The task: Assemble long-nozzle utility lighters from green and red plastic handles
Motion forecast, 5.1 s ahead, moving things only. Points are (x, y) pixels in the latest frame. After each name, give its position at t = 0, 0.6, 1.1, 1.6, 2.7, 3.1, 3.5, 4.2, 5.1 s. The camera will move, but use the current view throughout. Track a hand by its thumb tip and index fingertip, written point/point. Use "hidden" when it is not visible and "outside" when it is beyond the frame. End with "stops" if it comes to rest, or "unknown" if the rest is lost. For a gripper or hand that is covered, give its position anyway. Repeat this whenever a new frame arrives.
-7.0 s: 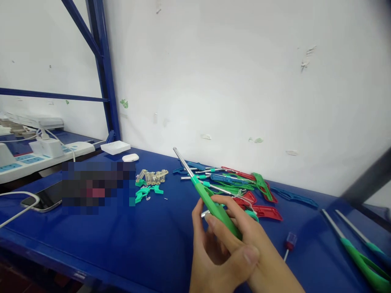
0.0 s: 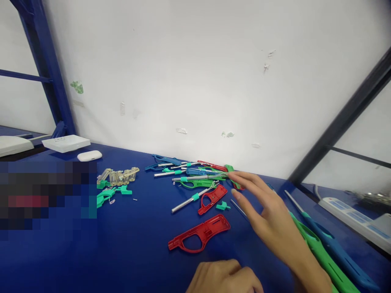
red plastic handle half: (203, 233) (201, 239) (204, 236) (204, 236) (204, 236) (204, 236) (204, 236) (204, 236) (198, 244)
metal nozzle tube with teal collar and wires: (199, 177) (192, 197) (197, 189) (198, 177) (194, 211) (194, 222) (193, 226) (190, 228) (162, 259)
right hand: (235, 191)/(226, 176) (218, 218)/(210, 216) (223, 203)/(213, 193) (256, 202)/(242, 190) (234, 205)/(230, 225) (223, 218)/(231, 246) (224, 219)/(228, 244) (225, 224)/(223, 240) (197, 240)/(189, 237)

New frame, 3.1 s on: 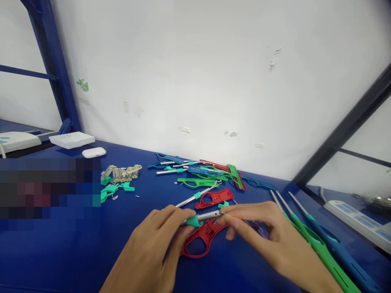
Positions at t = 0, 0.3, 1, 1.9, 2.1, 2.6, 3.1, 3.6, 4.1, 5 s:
red plastic handle half: (206, 234) (206, 234) (206, 234) (199, 242) (199, 243) (201, 241) (205, 243) stops
metal nozzle tube with teal collar and wires: (195, 220) (194, 224) (192, 226) (163, 255) (162, 257) (156, 254) (156, 250) (154, 240) (145, 235) (146, 235)
left hand: (183, 224)/(198, 215) (190, 229)/(202, 217) (191, 231)/(198, 215) (168, 246)/(171, 257) (165, 248)/(167, 261) (159, 251)/(161, 260) (157, 247)/(164, 252) (162, 235)/(169, 242) (155, 233)/(169, 238) (156, 233)/(164, 244)
right hand: (225, 217)/(233, 245) (226, 218)/(229, 243) (227, 223)/(224, 238) (198, 238)/(190, 235) (196, 240)/(188, 237) (198, 232)/(189, 227) (202, 237)/(198, 232) (201, 253)/(191, 241) (199, 265)/(190, 241) (197, 259)/(206, 254)

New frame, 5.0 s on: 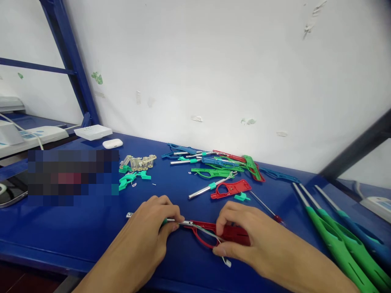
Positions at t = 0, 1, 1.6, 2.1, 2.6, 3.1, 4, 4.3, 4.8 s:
left hand: (173, 219)/(181, 229) (175, 219)/(183, 228) (175, 218)/(184, 229) (177, 219)/(187, 222) (201, 219)/(210, 225) (199, 216)/(209, 227) (198, 216)/(205, 227) (198, 216)/(207, 227) (202, 218)/(209, 228)
right hand: (215, 246)/(224, 242) (222, 232)/(229, 249) (226, 221)/(229, 233) (226, 218)/(229, 231) (223, 219)/(229, 230) (224, 220)/(229, 228) (221, 219)/(219, 224) stops

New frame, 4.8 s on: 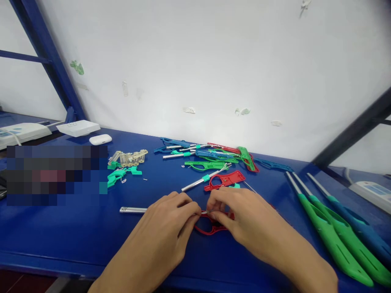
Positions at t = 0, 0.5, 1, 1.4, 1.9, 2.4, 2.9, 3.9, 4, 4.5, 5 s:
metal nozzle tube with teal collar and wires: (150, 211) (150, 209) (149, 212) (150, 213) (153, 209) (157, 207) (160, 208) (160, 208) (156, 206) (151, 208) (154, 207)
left hand: (193, 211)/(201, 221) (193, 215)/(204, 227) (194, 214)/(205, 228) (195, 214)/(203, 230) (195, 215)/(210, 220) (203, 217)/(216, 227) (212, 226)/(224, 238) (201, 221)/(223, 225) (191, 213)/(214, 210) (187, 211)/(200, 221) (189, 208)/(201, 221)
right hand: (215, 211)/(211, 217) (215, 214)/(212, 221) (225, 216)/(217, 218) (227, 220)/(229, 227) (226, 219)/(230, 230) (228, 219)/(229, 230) (229, 217)/(228, 230) (230, 218)/(229, 228) (228, 218)/(231, 229) (219, 222)/(208, 209) (227, 233)/(214, 218)

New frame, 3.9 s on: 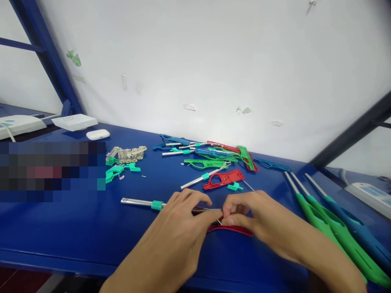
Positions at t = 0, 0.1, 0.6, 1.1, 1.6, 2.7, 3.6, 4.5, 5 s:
red plastic handle half: (222, 224) (222, 224) (219, 220) (219, 225) (217, 227) (216, 230) (216, 230) (218, 231) (227, 235)
metal nozzle tube with teal collar and wires: (158, 205) (155, 204) (149, 205) (152, 205) (152, 206) (155, 213) (155, 213) (155, 213) (153, 216)
left hand: (200, 219)/(222, 224) (190, 211)/(214, 208) (186, 208)/(199, 219) (188, 206)/(200, 219) (189, 210)/(199, 222) (196, 233)/(208, 229) (188, 237)/(206, 227) (194, 235)/(208, 227) (194, 241)/(208, 217)
right hand: (229, 216)/(228, 227) (228, 216)/(230, 228) (218, 220)/(207, 207) (227, 232)/(214, 216) (227, 232)/(213, 225) (228, 234)/(214, 230) (232, 239)/(218, 230) (229, 235)/(214, 227) (233, 238)/(224, 218)

